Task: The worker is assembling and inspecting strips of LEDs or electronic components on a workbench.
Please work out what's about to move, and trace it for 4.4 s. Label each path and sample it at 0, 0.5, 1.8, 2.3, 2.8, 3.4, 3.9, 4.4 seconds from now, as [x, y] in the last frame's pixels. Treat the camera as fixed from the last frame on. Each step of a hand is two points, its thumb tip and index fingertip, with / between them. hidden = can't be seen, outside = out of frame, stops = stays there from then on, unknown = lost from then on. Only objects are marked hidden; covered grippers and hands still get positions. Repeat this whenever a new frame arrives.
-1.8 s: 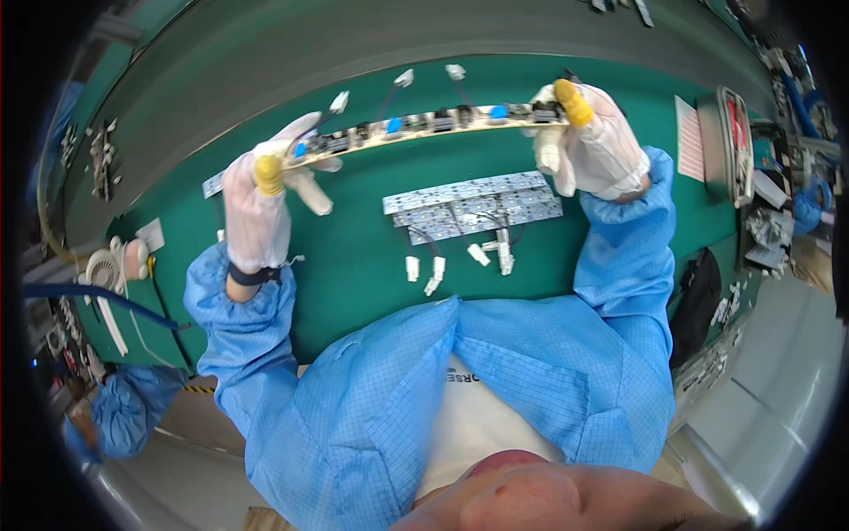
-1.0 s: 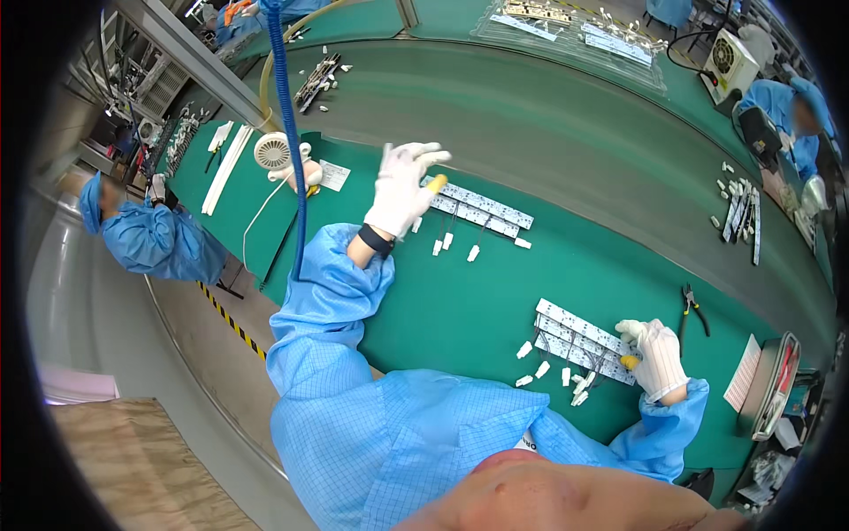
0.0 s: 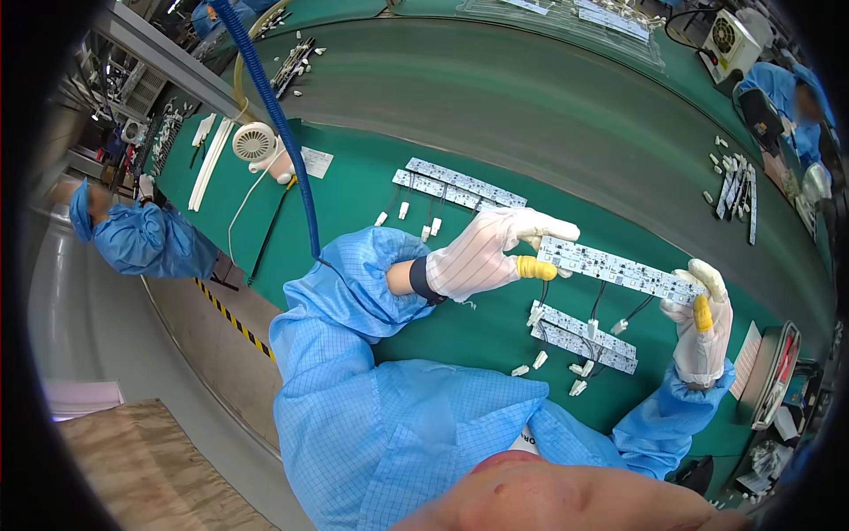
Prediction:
left hand: [554, 282]/[569, 230] [553, 290]/[568, 236] [549, 298]/[568, 243] [541, 282]/[557, 233] [544, 289]/[559, 238] [538, 290]/[555, 239] [536, 282]/[552, 234] [534, 271]/[540, 225]
right hand: [706, 293]/[695, 260] [703, 309]/[685, 274] [703, 295]/[692, 274] [700, 301]/[691, 275] [706, 311]/[688, 275] [702, 310]/[692, 278] [701, 312]/[690, 278] [701, 313]/[680, 281]

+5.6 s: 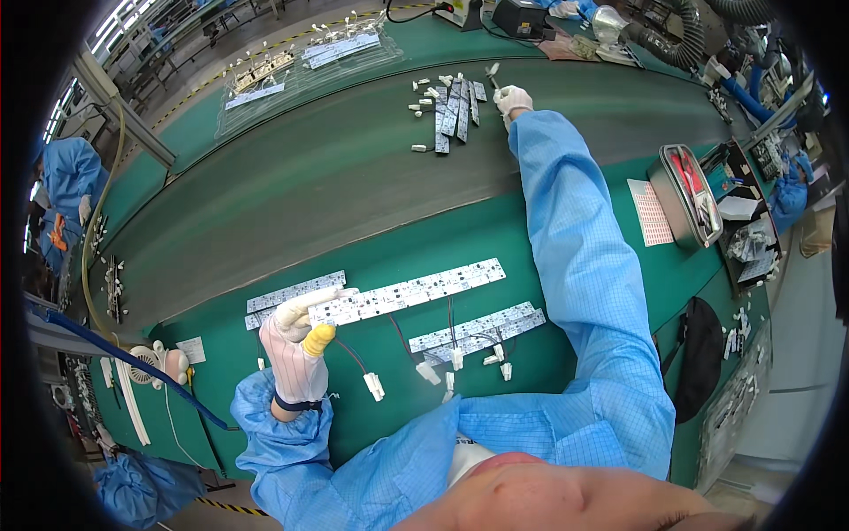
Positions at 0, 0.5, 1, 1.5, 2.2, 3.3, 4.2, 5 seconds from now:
LED circuit strip with wired connectors: [409, 292] [396, 295] [412, 295] [405, 297] [406, 297] [372, 264] [388, 269] [426, 282]
bunch of wired LED circuit strips: [455, 108] [436, 118] [448, 117] [430, 119] [423, 115] [457, 292] stops
left hand: [331, 324]/[337, 296] [343, 320]/[346, 286] [338, 325]/[334, 293] [332, 330]/[329, 294] [335, 325]/[333, 292] [260, 320]/[276, 274] [283, 313]/[296, 272] [364, 335]/[343, 287]
right hand: [495, 94]/[498, 91] [506, 107]/[502, 96] [430, 114]/[462, 83] [422, 125]/[429, 104] [414, 137]/[413, 107] [527, 283]/[506, 242] [550, 289]/[536, 253] [527, 235]/[509, 211]

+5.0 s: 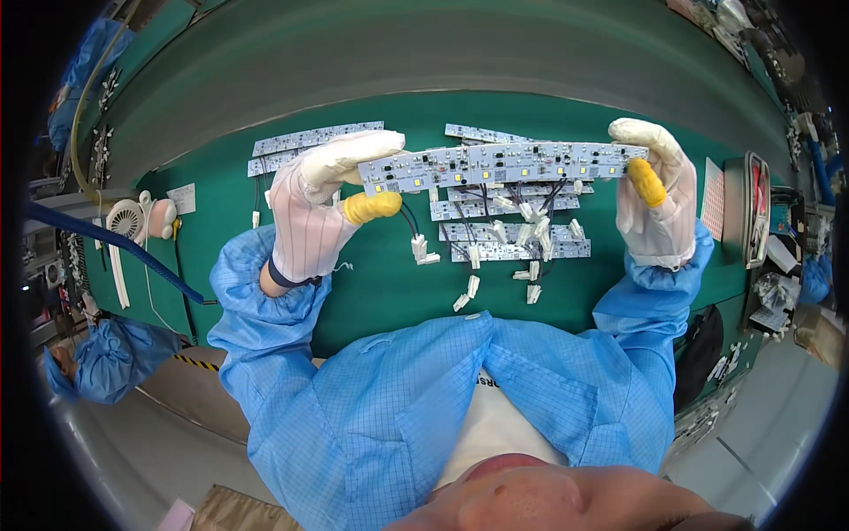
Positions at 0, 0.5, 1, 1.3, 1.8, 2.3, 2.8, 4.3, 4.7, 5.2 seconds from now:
left hand: [400, 208]/[388, 139] [410, 224]/[400, 150] [412, 235]/[409, 159] [414, 233]/[407, 156] [408, 235]/[402, 155] [405, 231]/[400, 153] [405, 230]/[400, 157] [390, 225]/[387, 147] [383, 218]/[380, 145] [385, 218]/[382, 145]
right hand: [640, 161]/[619, 123] [646, 164]/[620, 123] [654, 175]/[627, 125] [652, 175]/[628, 125] [658, 181]/[625, 133] [667, 189]/[625, 126] [656, 183]/[630, 129] [654, 186]/[616, 136] stops

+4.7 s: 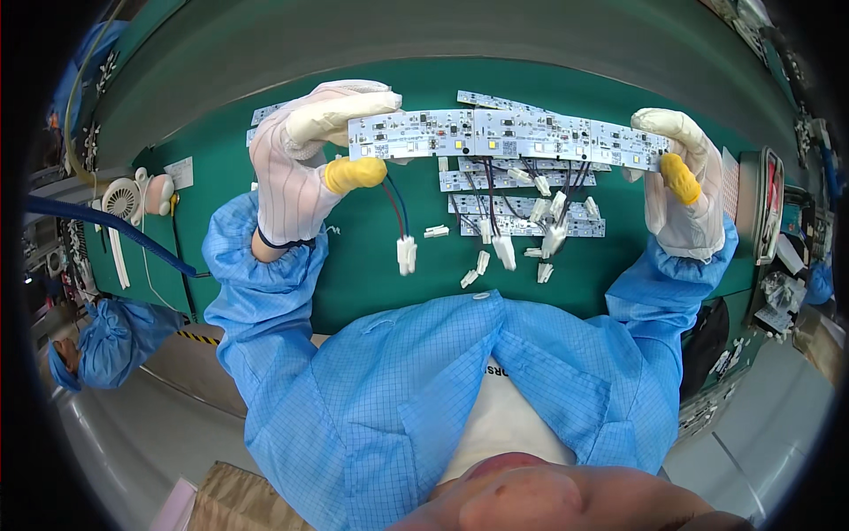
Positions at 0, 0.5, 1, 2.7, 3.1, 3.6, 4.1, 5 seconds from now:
LED circuit strip with wired connectors: [512, 134] [515, 139] [515, 133] [531, 127] [506, 124] [506, 111] [502, 122] [504, 111]
left hand: [388, 183]/[385, 104] [389, 184]/[387, 105] [371, 168]/[372, 89] [362, 118]/[363, 71] [380, 149]/[371, 83] [385, 119]/[378, 60] [392, 174]/[383, 97] [361, 124]/[360, 60]
right hand: [685, 170]/[646, 112] [681, 169]/[640, 115] [671, 172]/[632, 122] [675, 184]/[637, 137] [668, 158]/[632, 109] [660, 161]/[624, 114] [662, 133]/[619, 99] [655, 142]/[611, 97]

